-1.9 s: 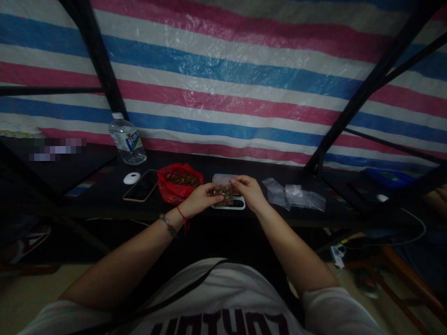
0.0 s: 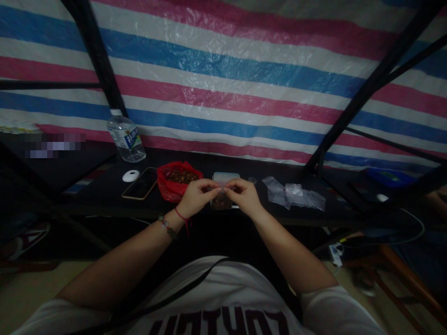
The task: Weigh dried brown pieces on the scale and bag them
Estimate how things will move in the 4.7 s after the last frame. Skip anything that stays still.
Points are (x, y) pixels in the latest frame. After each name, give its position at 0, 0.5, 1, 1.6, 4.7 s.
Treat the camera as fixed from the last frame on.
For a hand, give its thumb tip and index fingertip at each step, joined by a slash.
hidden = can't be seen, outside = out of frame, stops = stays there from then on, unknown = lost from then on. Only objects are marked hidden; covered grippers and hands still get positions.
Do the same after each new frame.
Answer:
small clear zip bag of brown pieces: (222, 197) (222, 197) (223, 185) (254, 174) (253, 174)
left hand: (222, 190)/(220, 190) (219, 188)/(217, 188) (213, 179)/(212, 174) (181, 183)/(190, 182) (167, 166)/(172, 167)
right hand: (224, 189)/(224, 190) (224, 188)/(226, 189) (226, 185)/(226, 182) (260, 167)/(265, 166) (180, 180)/(179, 171)

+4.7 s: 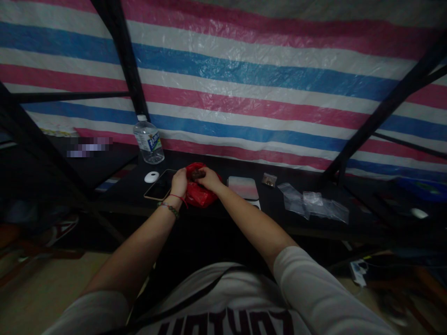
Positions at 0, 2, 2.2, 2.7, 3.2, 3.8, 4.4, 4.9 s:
small clear measuring cup: (197, 174) (195, 178) (196, 178) (194, 174) (199, 174) (199, 175) (208, 173) (244, 184)
right hand: (196, 182)/(196, 173) (194, 182)/(189, 180) (193, 182)/(191, 181) (191, 181)/(186, 178) (194, 182)/(194, 177) (196, 181)/(196, 175) (203, 179)/(205, 172) (243, 185)/(246, 180)

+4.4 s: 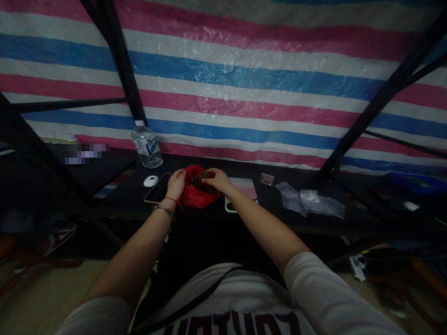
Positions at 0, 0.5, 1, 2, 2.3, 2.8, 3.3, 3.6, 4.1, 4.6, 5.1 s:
small clear measuring cup: (207, 175) (243, 184) stops
left hand: (185, 172)/(187, 170) (196, 178)/(202, 177) (206, 184)/(206, 180) unknown
right hand: (202, 181)/(204, 174) (241, 185)/(244, 180) (271, 184)/(268, 188) (269, 187)/(267, 191) stops

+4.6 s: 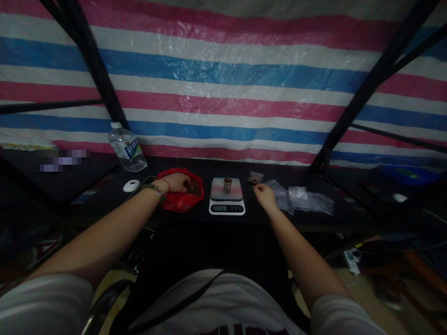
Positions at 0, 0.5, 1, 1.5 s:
pinch of dried brown pieces: hidden (188, 183) (206, 180) (222, 185)
left hand: (186, 190)/(191, 188) (185, 188)/(190, 186) (204, 183)/(207, 180) (222, 190)/(222, 181)

